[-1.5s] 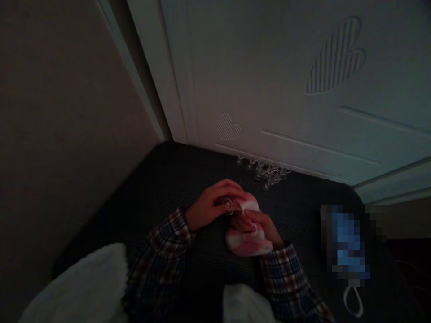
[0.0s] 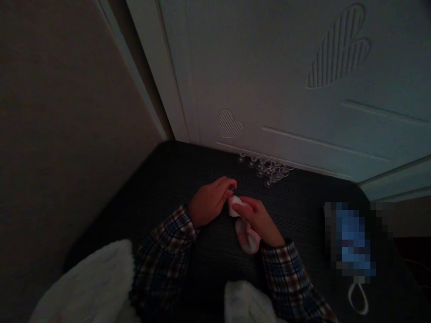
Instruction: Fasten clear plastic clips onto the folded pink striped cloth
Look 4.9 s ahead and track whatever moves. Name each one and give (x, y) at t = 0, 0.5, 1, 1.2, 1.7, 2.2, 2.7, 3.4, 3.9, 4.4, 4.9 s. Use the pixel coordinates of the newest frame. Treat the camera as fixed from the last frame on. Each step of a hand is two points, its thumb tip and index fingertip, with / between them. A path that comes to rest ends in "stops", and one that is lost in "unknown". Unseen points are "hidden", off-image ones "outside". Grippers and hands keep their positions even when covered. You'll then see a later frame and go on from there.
pink and white striped cloth: (245, 228) (245, 206) (244, 207) (243, 208) (243, 208) (246, 204) (249, 208) (249, 206) (250, 211) (250, 213) (249, 209)
left hand: (232, 191)/(239, 190) (231, 191)/(230, 194) (228, 192)/(228, 206) (229, 192)/(228, 206) (224, 185)/(227, 198) (228, 193)/(228, 205) (241, 197)/(239, 194) (231, 189)/(231, 202) (239, 196)/(239, 195) (245, 200)/(243, 193) (240, 196)/(241, 192)
right hand: (235, 206)/(233, 210) (239, 202)/(239, 192) (239, 204)/(237, 194) (241, 203)/(240, 191) (240, 197)/(243, 188) (238, 201)/(242, 193) (253, 193)/(248, 194) (242, 204)/(243, 201) (257, 193)/(246, 198) (258, 192)/(252, 204) (254, 193)/(251, 188)

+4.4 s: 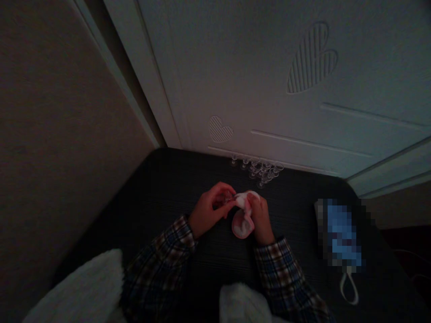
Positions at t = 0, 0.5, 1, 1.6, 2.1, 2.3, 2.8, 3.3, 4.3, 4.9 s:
pink and white striped cloth: (243, 214) (242, 211) (238, 215) (239, 219) (233, 220) (238, 227) (257, 211) (244, 213) (230, 224) (230, 222)
clear plastic clip: (229, 197) (228, 195) (228, 196) (228, 196) (223, 196) (220, 193) (227, 189) (225, 196) stops
left hand: (237, 202)/(235, 195) (233, 199)/(234, 194) (231, 199)/(231, 200) (229, 196)/(231, 195) (225, 191)/(222, 194) (219, 187)/(217, 190) (221, 185)/(222, 187) (230, 193)/(231, 187) (230, 194)/(227, 192) (231, 195)/(230, 193)
right hand: (250, 193)/(245, 205) (246, 194)/(244, 189) (242, 198)/(237, 198) (245, 197)/(242, 200) (236, 200)/(236, 199) (242, 196)/(239, 203) (273, 191)/(268, 196) (256, 195)/(258, 191) (234, 205)/(232, 186) (238, 201)/(233, 193)

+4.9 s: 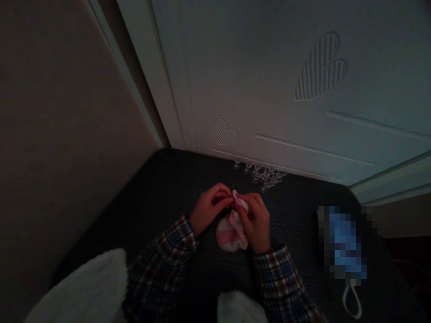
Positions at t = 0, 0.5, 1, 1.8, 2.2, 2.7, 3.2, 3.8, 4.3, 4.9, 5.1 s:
pink and white striped cloth: (232, 227) (233, 229) (233, 229) (236, 228) (234, 235) (243, 229) (241, 227) (239, 229) (238, 233) (239, 231) (240, 228)
clear plastic clip: (228, 199) (228, 198) (226, 204) (231, 200) (227, 207) (236, 206) (234, 197) (234, 202) (233, 204) (232, 197) (234, 198)
left hand: (234, 200)/(232, 197) (234, 200)/(232, 195) (236, 209)/(233, 194) (235, 201)/(231, 201) (231, 195)/(231, 206) (240, 212)/(243, 205) (235, 201)/(236, 198) (238, 210)/(244, 198) (240, 214)/(242, 205) (237, 208)/(234, 201) (237, 204)/(236, 203)
right hand: (240, 206)/(236, 197) (239, 204)/(236, 198) (243, 202)/(236, 193) (239, 205)/(241, 201) (234, 212)/(235, 209) (259, 195)/(250, 204) (253, 197)/(249, 199) (251, 197)/(245, 200) (247, 202)/(243, 202) (248, 199)/(249, 200) (248, 200)/(249, 197)

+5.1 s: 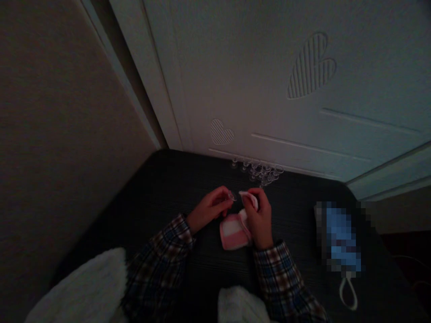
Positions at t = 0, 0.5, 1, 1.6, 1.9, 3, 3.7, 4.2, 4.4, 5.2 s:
left hand: (233, 203)/(233, 201) (233, 201)/(232, 200) (235, 205)/(232, 202) (231, 202)/(231, 192) (233, 204)/(232, 195) (227, 201)/(230, 198) (231, 199)/(235, 189) (228, 203)/(235, 192) (229, 202)/(236, 196) (233, 200)/(234, 199)
right hand: (245, 198)/(246, 196) (238, 203)/(237, 202) (240, 203)/(239, 202) (242, 198)/(239, 199) (243, 197)/(240, 203) (234, 202)/(233, 196) (238, 202)/(237, 194) (236, 204)/(237, 197) (236, 202)/(237, 198) (239, 201)/(238, 199)

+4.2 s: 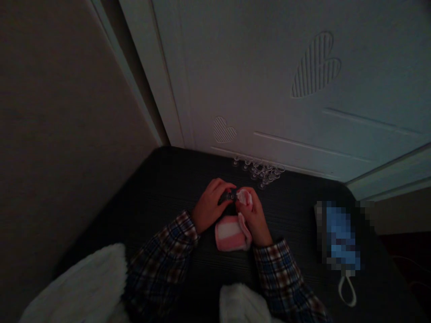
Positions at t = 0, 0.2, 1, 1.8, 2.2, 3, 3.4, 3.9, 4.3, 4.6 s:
pink and white striped cloth: (234, 228) (235, 228) (235, 227) (237, 224) (234, 228) (234, 231) (236, 229) (236, 231) (234, 241) (234, 230)
clear plastic clip: (230, 196) (231, 196) (231, 196) (236, 197) (235, 204) (230, 195) (231, 192) (229, 192) (227, 188) (224, 189)
left hand: (231, 200)/(238, 190) (231, 200)/(238, 194) (235, 197)/(237, 196) (237, 201)/(239, 197) (235, 198)/(238, 201) (233, 199)/(235, 192) (234, 200)/(235, 189) (233, 195)/(233, 189) (227, 189)/(228, 180) (228, 190)/(226, 182)
right hand: (239, 201)/(240, 194) (239, 199)/(239, 195) (242, 198)/(240, 196) (248, 194)/(246, 196) (244, 198)/(242, 200) (240, 198)/(241, 196) (246, 195)/(243, 195) (242, 197)/(241, 196) (234, 201)/(231, 204) (246, 194)/(242, 198)

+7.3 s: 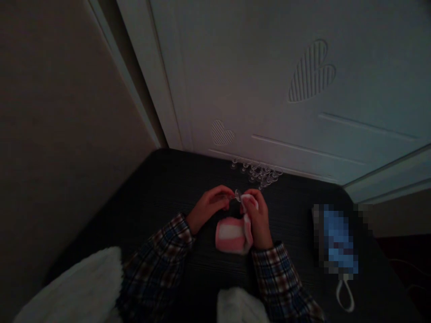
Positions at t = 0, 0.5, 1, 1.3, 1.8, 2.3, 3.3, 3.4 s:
clear plastic clip: (234, 196) (232, 199) (233, 198) (231, 204) (230, 204) (230, 206) (226, 197) (228, 198)
left hand: (233, 200)/(235, 196) (232, 201)/(234, 200) (233, 200)/(234, 201) (237, 211)/(237, 209) (236, 209)/(236, 210) (236, 213)/(236, 212) (229, 196)/(227, 197) (228, 195)/(225, 196)
right hand: (247, 198)/(246, 196) (240, 203)/(239, 201) (239, 203)/(241, 200) (239, 202)/(239, 200) (238, 202)/(237, 203) (238, 202)/(237, 203) (248, 196)/(246, 198) (250, 196)/(244, 198)

